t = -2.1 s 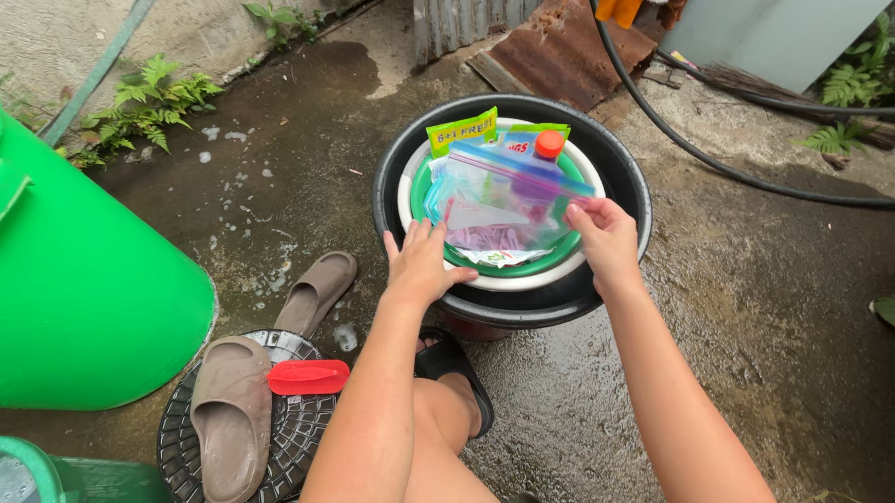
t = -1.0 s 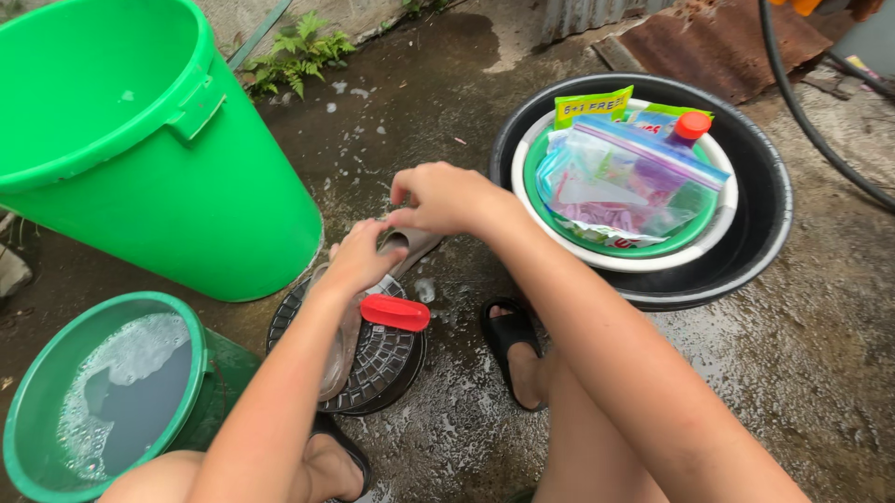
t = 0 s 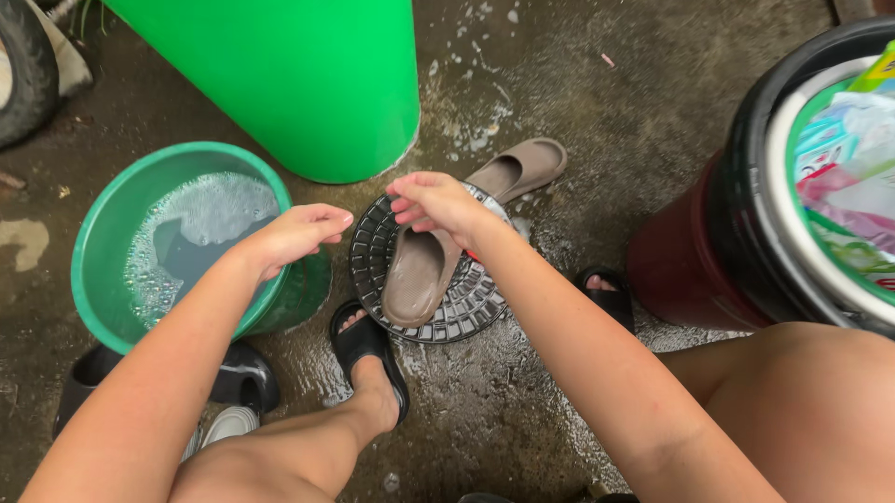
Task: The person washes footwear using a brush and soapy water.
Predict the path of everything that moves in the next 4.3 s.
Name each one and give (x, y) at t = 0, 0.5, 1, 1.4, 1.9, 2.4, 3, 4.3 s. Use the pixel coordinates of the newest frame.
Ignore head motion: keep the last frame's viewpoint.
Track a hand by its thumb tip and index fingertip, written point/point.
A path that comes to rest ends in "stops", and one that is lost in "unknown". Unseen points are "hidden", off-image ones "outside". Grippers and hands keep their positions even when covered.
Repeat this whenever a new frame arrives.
left hand: (346, 221)/(351, 223) (342, 203)/(349, 202) (187, 255)/(212, 263) (283, 198)/(308, 207) (218, 223)/(233, 232) (328, 201)/(355, 215) (223, 269)/(229, 279) (320, 184)/(350, 191)
right hand: (398, 183)/(390, 194) (406, 185)/(393, 197) (415, 188)/(399, 200) (416, 189)/(393, 200) (426, 200)/(414, 205) (406, 192)/(385, 202) (399, 230)/(398, 241) (403, 172)/(381, 182)

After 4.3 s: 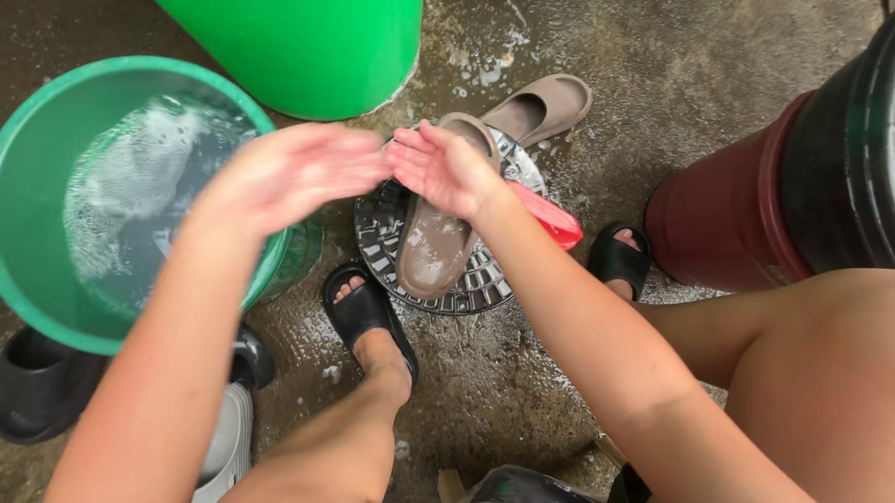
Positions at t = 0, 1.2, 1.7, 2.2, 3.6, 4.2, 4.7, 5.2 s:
red scrub brush: (543, 214) (543, 214) (543, 214) (543, 214) (543, 214) (543, 214) (524, 202) (389, 295)
left hand: (329, 134)/(365, 145) (421, 151)/(432, 158) (192, 249)/(210, 258) (435, 193)/(443, 206) (183, 188)/(196, 197) (333, 298)/(353, 294) (246, 300)/(247, 296) (192, 254)/(188, 260)
right hand: (427, 121)/(397, 132) (434, 154)/(423, 175) (433, 156)/(438, 174) (415, 189)/(413, 212) (482, 99)/(469, 100) (351, 292)/(341, 298) (516, 211)/(530, 179) (387, 320)/(388, 279)

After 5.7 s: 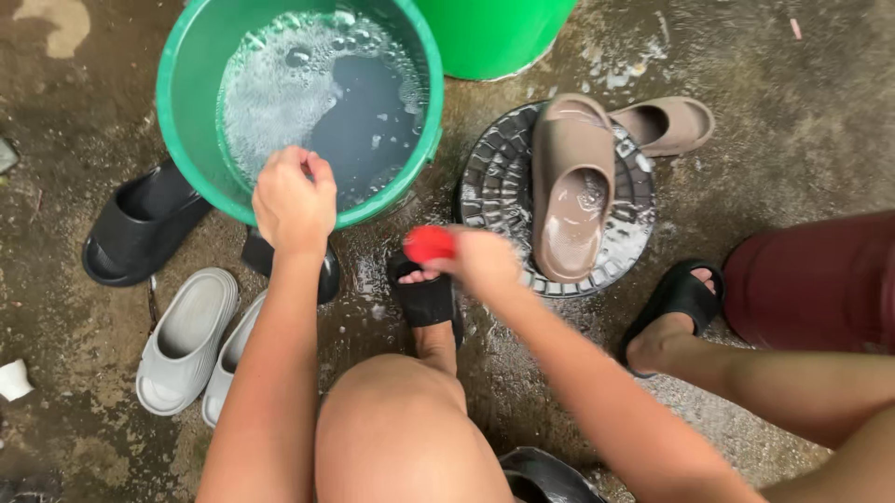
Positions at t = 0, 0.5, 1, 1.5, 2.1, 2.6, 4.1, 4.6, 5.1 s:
taupe slide sandal: (573, 186) (573, 186) (573, 186) (573, 186) (573, 186) (573, 186) (517, 183) (516, 193) (517, 191)
red scrub brush: (441, 247) (707, 228) (762, 268) (773, 287) (782, 249) (589, 179) (651, 158) (638, 175) (617, 169)
left hand: (313, 157)/(310, 164) (288, 172)/(289, 171) (283, 159)/(277, 167) (282, 163)/(281, 162) (342, 157)/(353, 165) (601, 122)/(595, 139) (512, 160)/(546, 182) (504, 168)/(531, 183) (509, 159)/(545, 175)
right hand: (426, 267)/(439, 243) (674, 252)/(673, 212) (718, 283)/(724, 265) (730, 296)/(754, 268) (756, 242)/(749, 226) (545, 160)/(552, 158) (596, 173)/(626, 150) (597, 180)/(620, 169) (575, 179)/(601, 160)

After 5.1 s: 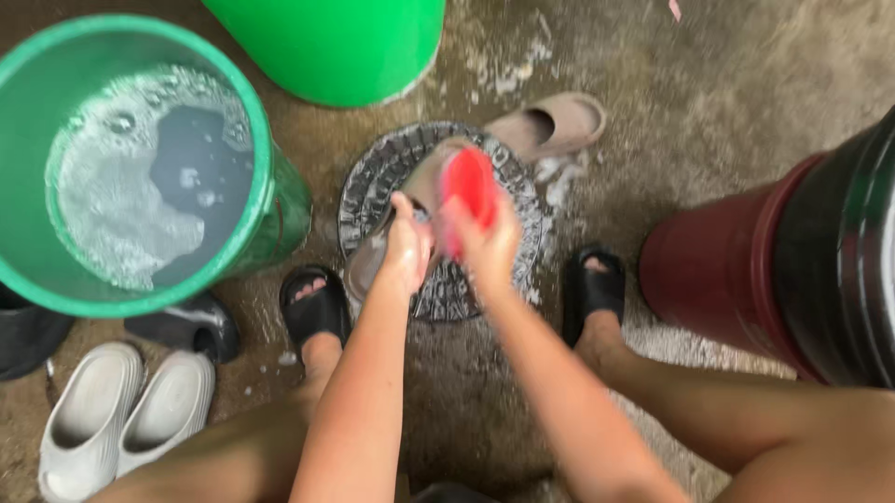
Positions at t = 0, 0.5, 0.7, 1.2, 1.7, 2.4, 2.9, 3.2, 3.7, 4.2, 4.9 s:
red scrub brush: (467, 198) (467, 184) (509, 179) (476, 180) (428, 185) (441, 142) (447, 153) (464, 169) (564, 180) (550, 179) (565, 194)
left hand: (398, 187)/(446, 194) (398, 190)/(441, 189) (397, 197)/(437, 204) (398, 191)/(441, 203) (407, 192)/(457, 200) (411, 205)/(460, 217) (409, 201)/(450, 219) (402, 197)/(445, 211) (415, 181)/(419, 193) (479, 238)/(472, 227) (477, 257)/(465, 248)
right hand: (452, 204)/(480, 178) (448, 198)/(481, 168) (490, 173)/(517, 160) (457, 192)/(474, 172) (417, 207)/(432, 155) (417, 164)/(434, 148) (431, 169)/(447, 131) (441, 187)/(460, 153) (551, 177)/(561, 161) (539, 182)/(552, 153) (437, 235)/(461, 175)

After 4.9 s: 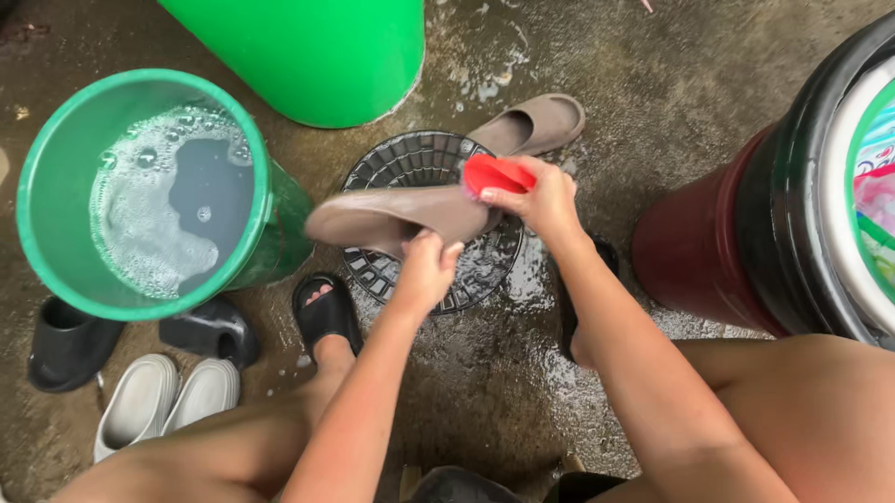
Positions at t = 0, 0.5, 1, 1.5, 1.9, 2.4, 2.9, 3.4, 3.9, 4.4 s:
taupe slide sandal: (403, 219) (405, 217) (386, 217) (382, 223) (379, 231) (441, 206) (453, 249) (458, 249) (443, 243) (433, 238)
red scrub brush: (501, 180) (394, 211) (501, 178) (470, 141) (472, 169) (496, 141) (497, 158) (447, 214) (512, 173) (492, 135)
left hand: (456, 251)/(447, 246) (457, 251)/(456, 238) (442, 246)/(428, 250) (440, 245)/(423, 263) (417, 233)/(416, 233) (398, 226)/(416, 206) (457, 257)/(415, 198) (444, 236)/(436, 205) (429, 246)/(414, 208) (393, 245)/(377, 212)
right hand: (395, 226)/(410, 174) (411, 232)/(416, 185) (476, 183)/(488, 158) (469, 163)/(486, 139) (462, 179)/(490, 151) (459, 208)/(479, 159) (473, 254)/(489, 158) (433, 233)/(452, 177) (476, 178)/(491, 136) (481, 146)/(496, 113)

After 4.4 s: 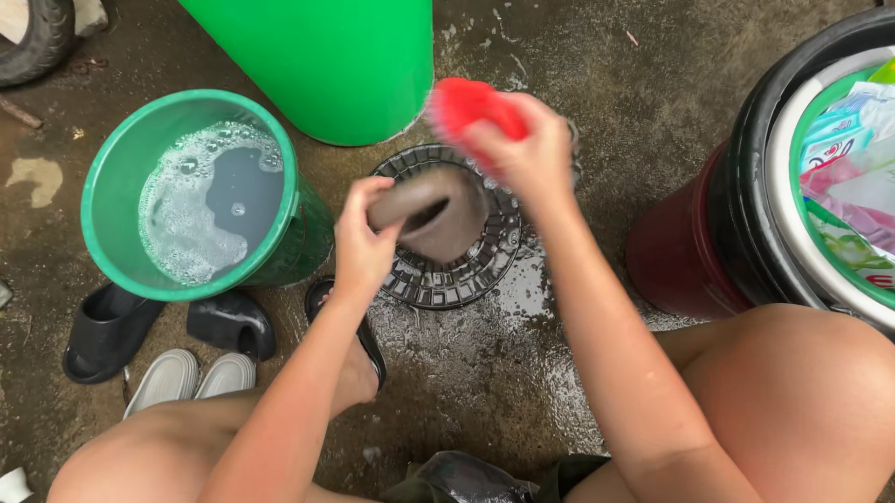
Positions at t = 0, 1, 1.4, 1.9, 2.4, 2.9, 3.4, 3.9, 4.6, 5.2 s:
taupe slide sandal: (434, 212) (384, 224) (380, 228) (383, 213) (395, 225) (373, 228) (395, 207) (560, 158) (753, 333) (757, 360)
red scrub brush: (478, 120) (398, 167) (378, 168) (446, 195) (492, 189) (442, 163) (487, 160) (637, 190) (829, 433) outside
left hand: (400, 219)/(388, 189) (347, 221)/(343, 199) (344, 219)/(340, 196) (343, 219)/(332, 205) (330, 237)/(330, 217) (333, 235)/(317, 228) (349, 193)/(332, 172) (524, 98)/(539, 66) (722, 275)/(723, 257) (683, 297)/(675, 278)
right hand: (469, 127)/(482, 104) (406, 198)/(427, 165) (390, 198)/(415, 161) (425, 204)/(446, 175) (464, 186)/(483, 181) (432, 187)/(454, 170) (475, 191)/(483, 129) (605, 241)/(618, 187) (798, 430)/(803, 413) (853, 452)/(857, 444)

